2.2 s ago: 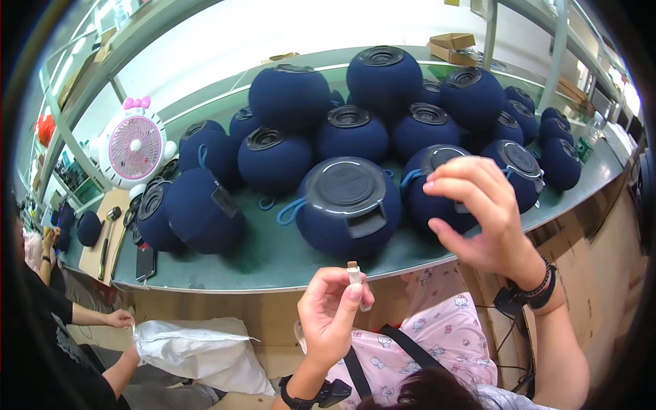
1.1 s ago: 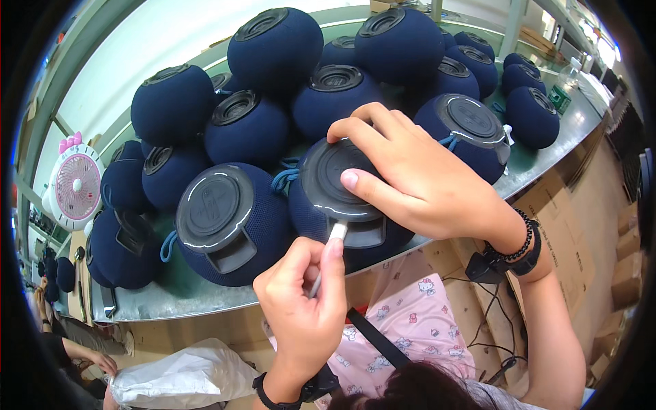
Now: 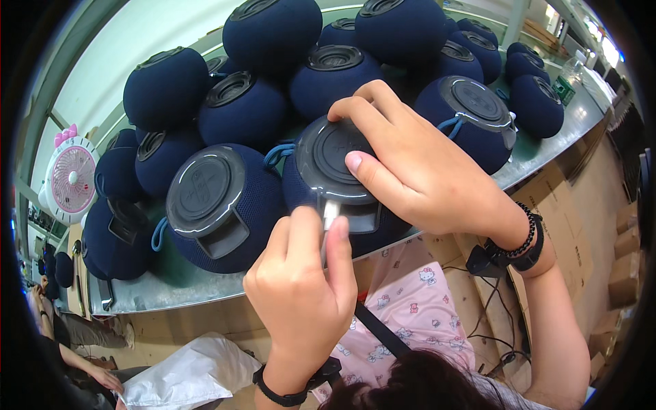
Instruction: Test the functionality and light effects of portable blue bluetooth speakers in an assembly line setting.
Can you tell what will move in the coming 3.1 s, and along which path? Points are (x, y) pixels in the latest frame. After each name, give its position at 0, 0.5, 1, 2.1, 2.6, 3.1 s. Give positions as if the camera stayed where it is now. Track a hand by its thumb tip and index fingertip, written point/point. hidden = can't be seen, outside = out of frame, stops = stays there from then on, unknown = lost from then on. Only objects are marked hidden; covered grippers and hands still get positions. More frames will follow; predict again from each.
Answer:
white USB charging cable: (330, 215) (338, 217) (338, 213) (327, 208) (260, 297) hidden
round blue speaker with loop: (343, 184) (344, 184) (345, 184) (340, 188) (337, 171) (337, 171)
left hand: (336, 222)/(323, 242) (338, 239)/(333, 255) (337, 235)/(332, 252) (332, 234)/(326, 261) (267, 313)/(277, 317) (254, 289)/(247, 281)
right hand: (361, 160)/(347, 117) (362, 158)/(349, 120) (359, 162)/(348, 120) (341, 157)/(316, 131) (346, 271)/(330, 276) (291, 329)/(274, 331)

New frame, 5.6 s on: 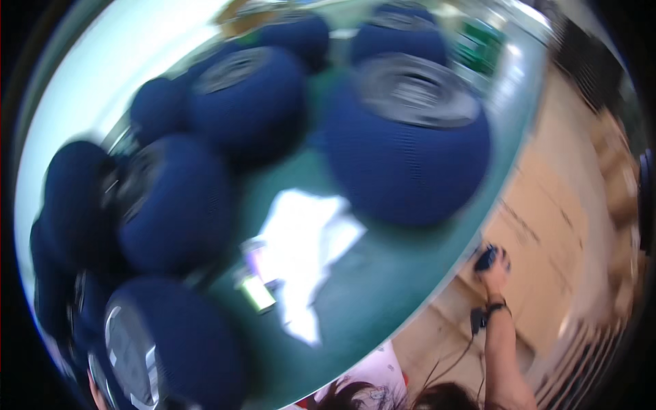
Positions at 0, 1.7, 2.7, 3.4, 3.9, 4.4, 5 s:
round blue speaker with loop: (488, 259) (473, 317) stops
left hand: outside/(89, 383) outside outside/(120, 402) outside outside outside outside
right hand: (479, 273)/(499, 246) (292, 356)/(288, 349) (289, 343)/(290, 340) (286, 350)/(285, 346) (259, 382)/(250, 372) (212, 409)/(207, 400) (209, 354)/(208, 351)

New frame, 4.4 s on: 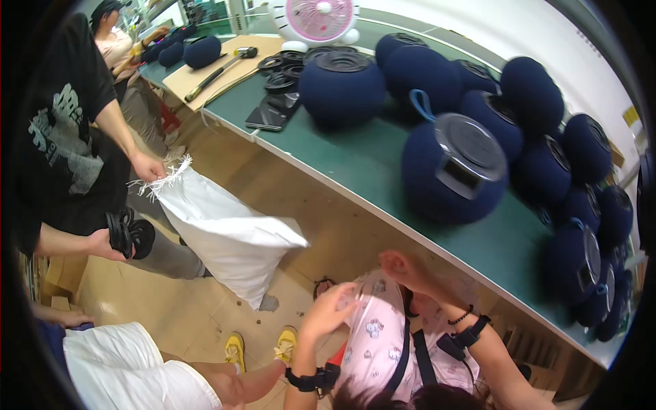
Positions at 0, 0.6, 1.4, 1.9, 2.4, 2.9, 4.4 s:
white USB charging cable: hidden hidden hidden (338, 215) (313, 221) (421, 194) (393, 153)
round blue speaker with loop: (453, 169) (453, 169) (453, 169) (453, 169) (453, 169) (452, 169) (413, 152)
left hand: (356, 304)/(353, 286) (337, 336)/(331, 328) (320, 309)/(318, 308) (313, 319)/(314, 315) (324, 248)/(330, 232) (420, 193)/(408, 209) (383, 160)/(377, 165)
right hand: (383, 272)/(381, 260) (344, 213)/(345, 210) (340, 214)/(338, 206) (366, 227)/(365, 226) (320, 245)/(312, 235) (449, 225)/(476, 150) (402, 198)/(460, 103)

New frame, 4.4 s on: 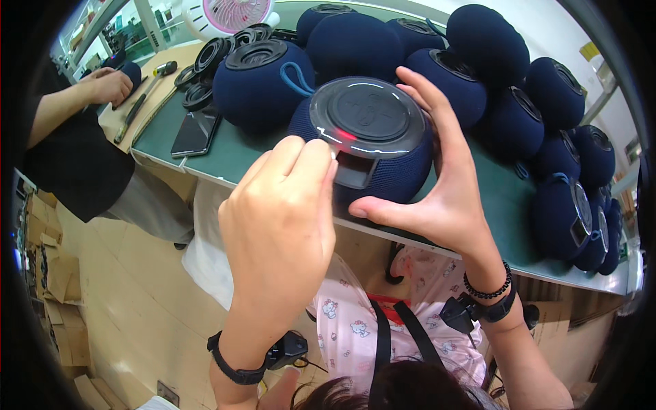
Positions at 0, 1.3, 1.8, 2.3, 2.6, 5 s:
white USB charging cable: (334, 155) (322, 171) (326, 178) (286, 161) (308, 139) hidden
round blue speaker with loop: (361, 141) (353, 153) (348, 149) (373, 134) (418, 171) (519, 369)
left hand: (324, 167)/(317, 175) (324, 184)/(317, 210) (322, 189)/(321, 219) (291, 189)/(303, 218) (313, 157)/(308, 175) unknown
right hand: (359, 202)/(408, 71) (360, 234)/(435, 93) (345, 202)/(403, 79) (371, 186)/(428, 70) (430, 225)/(479, 94) (517, 364)/(528, 374)

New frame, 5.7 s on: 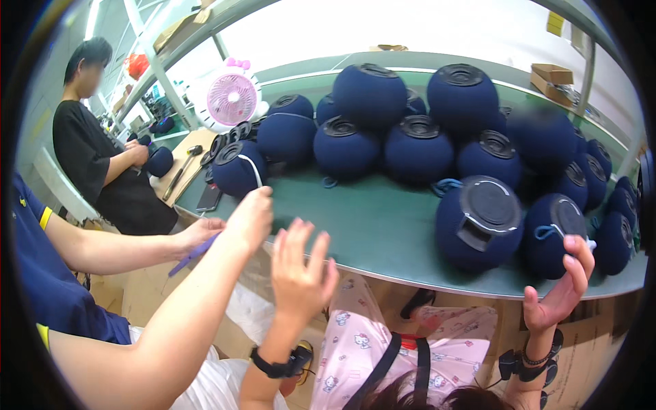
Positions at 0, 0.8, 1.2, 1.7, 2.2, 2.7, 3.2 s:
round blue speaker with loop: (479, 223) (477, 223) (479, 224) (442, 215) (400, 210) stops
left hand: (329, 261)/(325, 233) (288, 292)/(289, 288) (286, 262)/(286, 261) (269, 233)/(268, 234) (281, 282)/(276, 274) (307, 296)/(304, 288) (318, 294)/(316, 286)
right hand: (525, 289)/(570, 257) (467, 260)/(501, 198) (468, 254)/(500, 194) (437, 253)/(456, 192) (398, 255)/(420, 187) (395, 257)/(441, 180) (400, 256)/(446, 183)

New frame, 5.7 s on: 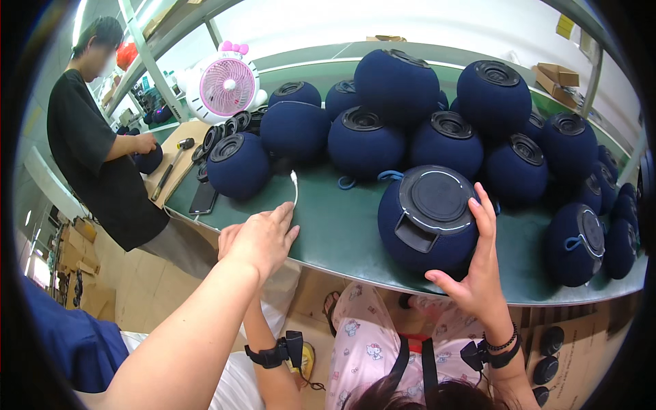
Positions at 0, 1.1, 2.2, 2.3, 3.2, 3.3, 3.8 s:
white USB charging cable: (295, 187) (220, 195) (299, 218) (296, 216) (288, 209) stops
round blue speaker with loop: (428, 220) (393, 218) (315, 206) (314, 207) (308, 207) stops
left hand: (249, 216)/(272, 203) (253, 216)/(264, 200) (286, 226)/(285, 244) (284, 225)/(284, 243) (265, 223)/(260, 228) (265, 223)/(259, 228) (266, 214)/(256, 223)
right hand: (426, 274)/(472, 199) (409, 273)/(426, 169) (338, 254)/(335, 163) (337, 254)/(334, 165) (337, 252)/(335, 155) (336, 253)/(332, 154) (334, 242)/(328, 158)

